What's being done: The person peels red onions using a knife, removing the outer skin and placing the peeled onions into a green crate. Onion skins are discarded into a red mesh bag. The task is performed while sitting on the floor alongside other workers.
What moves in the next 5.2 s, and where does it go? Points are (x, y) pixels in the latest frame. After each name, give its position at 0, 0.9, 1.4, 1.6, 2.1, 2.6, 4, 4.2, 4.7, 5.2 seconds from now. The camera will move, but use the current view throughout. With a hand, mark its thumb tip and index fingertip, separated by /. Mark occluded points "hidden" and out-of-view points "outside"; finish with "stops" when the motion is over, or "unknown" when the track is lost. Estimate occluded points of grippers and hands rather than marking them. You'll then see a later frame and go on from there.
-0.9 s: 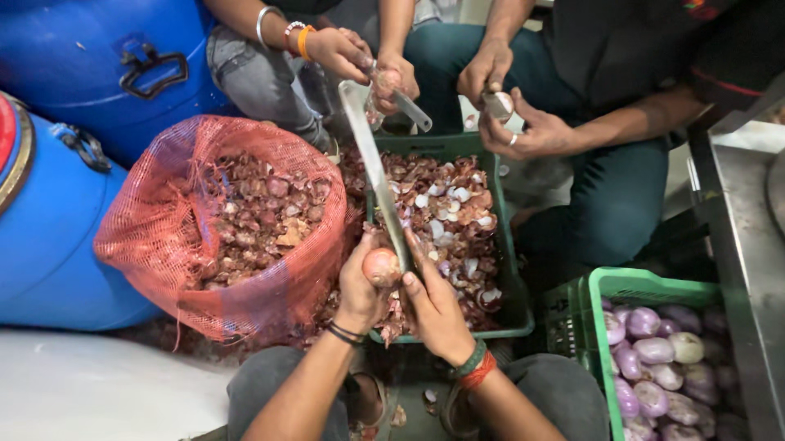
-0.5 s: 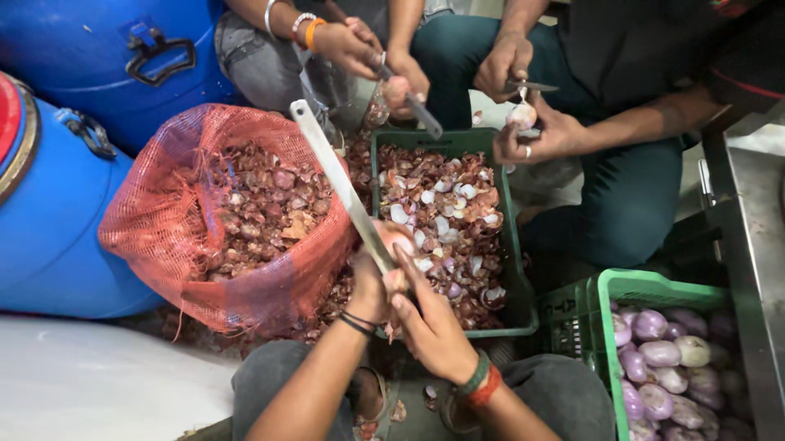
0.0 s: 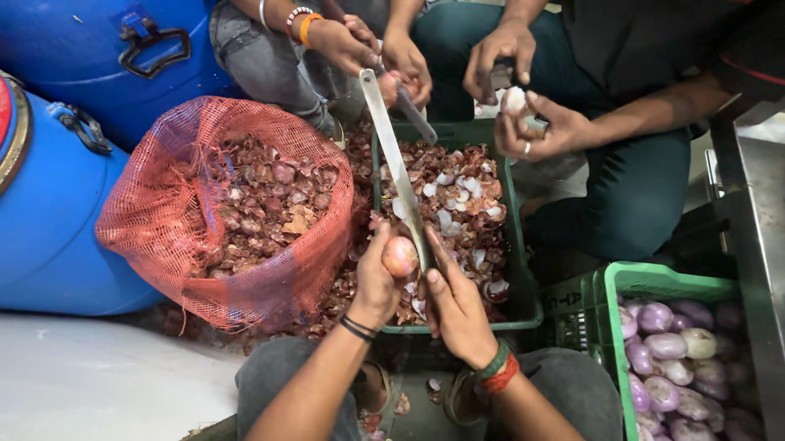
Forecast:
long steel knife: (400, 178) (374, 180) (414, 166) (396, 163) (435, 150) (420, 165) (442, 161) (445, 159) (398, 174) (484, 155)
red onion: (400, 256) (402, 263) (406, 227) (419, 241) (417, 242) (427, 255) (420, 242) (424, 248) (422, 245) (413, 243)
left hand: (382, 226)/(407, 233) (394, 237)/(411, 239) (403, 236)/(402, 207) (419, 242)/(426, 223) (428, 261)/(420, 225) (434, 272)/(435, 238) (422, 254)/(427, 224) (419, 256)/(422, 227) (428, 261)/(415, 228) (396, 246)/(419, 226)
right hand: (428, 274)/(427, 232) (408, 280)/(422, 231) (450, 267)/(460, 235) (439, 271)/(448, 255) (444, 261)/(456, 244) (445, 275)/(446, 238) (443, 261)/(455, 243) (456, 251)/(463, 246) (437, 261)/(457, 260) (479, 240)/(491, 242)

